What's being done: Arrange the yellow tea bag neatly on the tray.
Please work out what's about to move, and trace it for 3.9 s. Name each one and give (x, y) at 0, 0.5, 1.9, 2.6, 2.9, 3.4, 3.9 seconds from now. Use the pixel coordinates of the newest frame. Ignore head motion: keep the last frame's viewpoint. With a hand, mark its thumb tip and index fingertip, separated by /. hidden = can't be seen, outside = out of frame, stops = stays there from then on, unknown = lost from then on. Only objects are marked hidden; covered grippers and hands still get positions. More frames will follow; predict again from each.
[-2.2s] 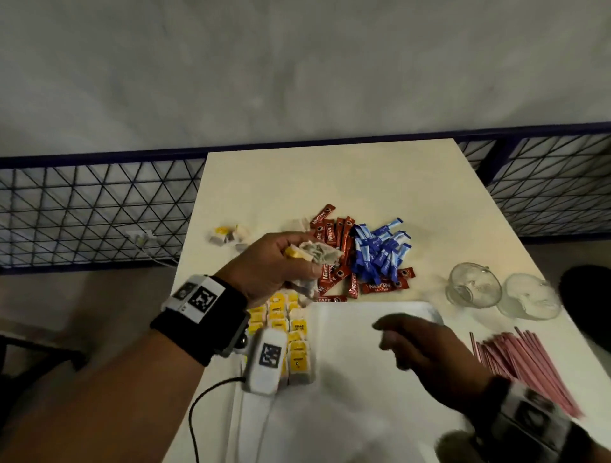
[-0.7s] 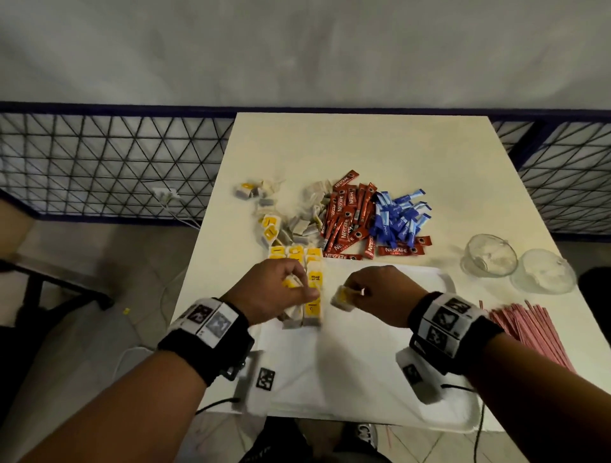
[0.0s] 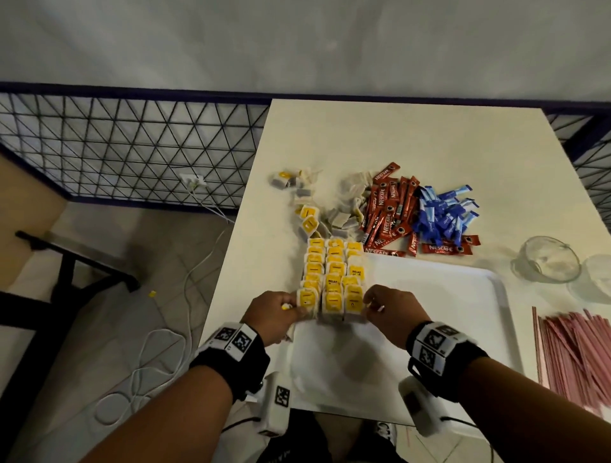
handful of yellow-tagged tea bags: (286, 306) (293, 306) (297, 279) (295, 325) (291, 325) (295, 320) (306, 316)
yellow-tagged tea bag: hidden hidden (323, 274) (360, 328) (353, 319) (350, 329) (350, 329)
left hand: (311, 306)/(307, 310) (316, 305)/(306, 314) (326, 289)/(316, 294) (319, 329)/(313, 331) (312, 328)/(305, 330) (269, 270)/(307, 301) (285, 253)/(331, 293)
right hand: (367, 309)/(363, 304) (357, 316)/(354, 308) (322, 267)/(322, 264) (361, 309)/(359, 314) (357, 302)/(353, 304) (329, 287)/(329, 288) (313, 308)/(293, 292)

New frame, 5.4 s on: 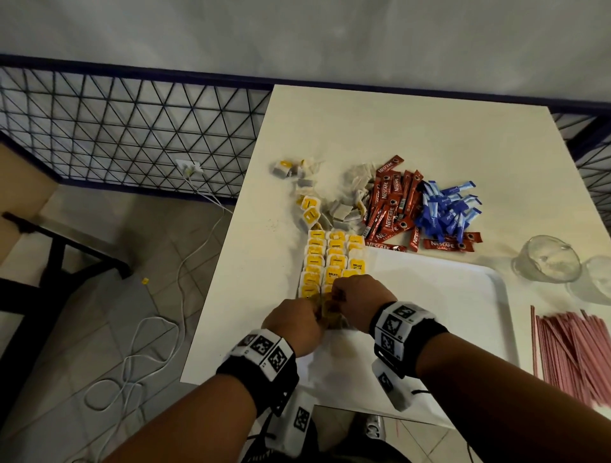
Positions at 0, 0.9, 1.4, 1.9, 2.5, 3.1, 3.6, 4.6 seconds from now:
handful of yellow-tagged tea bags: hidden (312, 308) (313, 306) (314, 305) hidden hidden hidden (320, 318)
yellow-tagged tea bag: hidden hidden hidden hidden (329, 297) (312, 289) (309, 310) hidden
left hand: (324, 316)/(317, 316) (269, 234)/(328, 267) (276, 232)/(332, 263) (275, 238)/(323, 269) (275, 242)/(269, 258) (314, 297)/(306, 309) (302, 308)/(298, 309) (286, 245)/(343, 278)
right hand: (342, 300)/(335, 299) (312, 292)/(302, 278) (318, 289)/(310, 275) (319, 296)/(308, 287) (326, 282)/(315, 288) (319, 279)/(319, 279) (337, 318)/(331, 311) (332, 288)/(324, 282)

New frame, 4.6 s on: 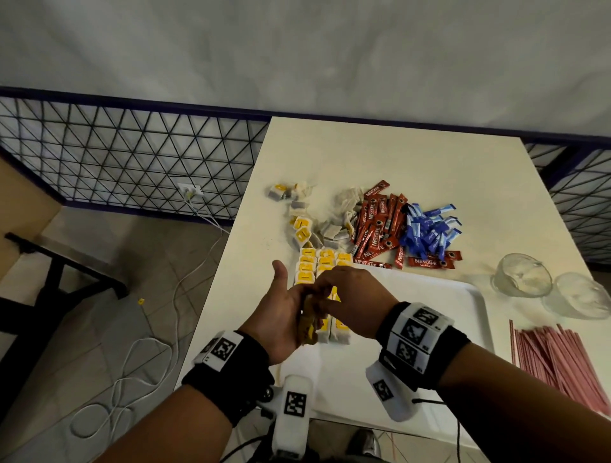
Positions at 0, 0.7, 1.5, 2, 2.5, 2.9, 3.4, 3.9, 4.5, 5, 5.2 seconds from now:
handful of yellow-tagged tea bags: (306, 327) hidden hidden (304, 320) (296, 318) (303, 293) hidden hidden hidden hidden hidden
yellow-tagged tea bag: hidden (325, 298) (339, 335) stops
yellow-tagged tea bag: hidden hidden hidden hidden (319, 301) (325, 288) (321, 307) (321, 335) stops
yellow-tagged tea bag: hidden hidden hidden hidden hidden hidden hidden hidden (305, 312) (314, 292) (315, 284)
left hand: (277, 259)/(329, 291) (337, 312)/(333, 309) (337, 339)/(327, 346) (271, 277)/(305, 305) (280, 273)/(291, 298) (323, 291)/(318, 290) (325, 317)/(319, 321) (315, 338)/(306, 348) (281, 274)/(316, 300) (309, 303)/(324, 280) (316, 289)/(322, 278)
right hand: (318, 300)/(311, 294) (324, 295)/(328, 290) (351, 325)/(345, 326) (310, 332)/(317, 322) (324, 298)/(329, 301) (327, 289)/(336, 278) (325, 299)/(329, 297) (345, 345)/(336, 340) (327, 298)/(326, 299) (320, 294)/(319, 285) (317, 284)/(321, 282)

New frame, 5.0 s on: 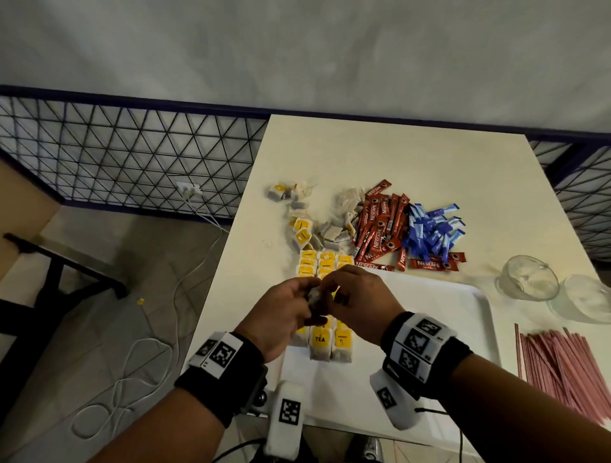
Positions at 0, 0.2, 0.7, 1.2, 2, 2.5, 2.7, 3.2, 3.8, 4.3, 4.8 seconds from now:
yellow-tagged tea bag: (314, 297) (315, 290) (319, 287) (306, 284) (295, 344) (298, 339) stops
left hand: (310, 309)/(324, 285) (317, 294)/(323, 283) (312, 282)/(316, 258) (314, 286)/(313, 282) (296, 339)/(275, 355) (295, 338)/(288, 332) (300, 350)/(304, 334) (303, 309)/(302, 299) unknown
right hand: (321, 300)/(319, 291) (318, 291)/(321, 287) (322, 304)/(333, 286) (308, 284)/(309, 282) (336, 331)/(338, 332) (338, 354)/(333, 343) (339, 356)/(331, 345) (343, 343)/(337, 333) unknown

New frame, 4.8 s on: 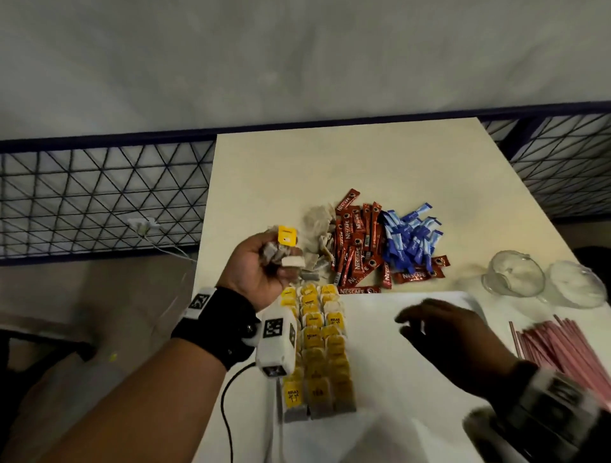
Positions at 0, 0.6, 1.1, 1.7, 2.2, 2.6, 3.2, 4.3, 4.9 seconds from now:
small bunch of tea bags: hidden (327, 325) hidden hidden hidden (328, 413) (291, 399) hidden hidden
yellow-tagged tea bag: hidden (333, 303) (335, 313) (335, 335) (344, 397) (342, 398) (344, 411) stops
yellow-tagged tea bag: hidden hidden hidden hidden hidden hidden (322, 382) (320, 410) (319, 415)

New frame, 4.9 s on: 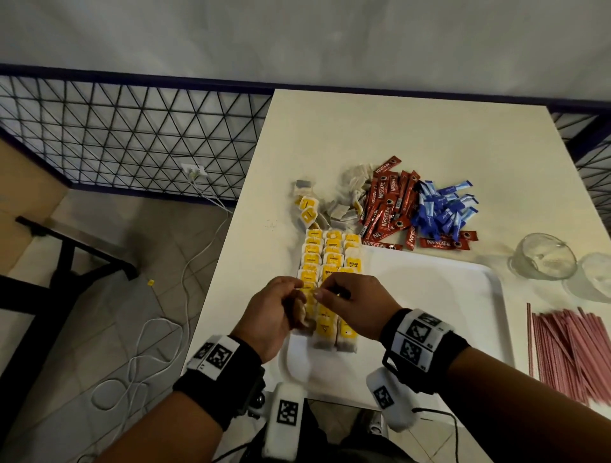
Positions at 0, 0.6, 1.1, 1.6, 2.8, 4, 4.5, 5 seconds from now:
yellow-tagged tea bag: (302, 310) (315, 286) (300, 330) (302, 331) (296, 336) stops
left hand: (290, 284)/(304, 286) (319, 287)/(322, 304) (302, 335)/(284, 351) (300, 332)/(301, 325) unknown
right hand: (313, 292)/(322, 299) (317, 273)/(321, 277) (339, 325)/(336, 322) (339, 345)/(335, 332) unknown

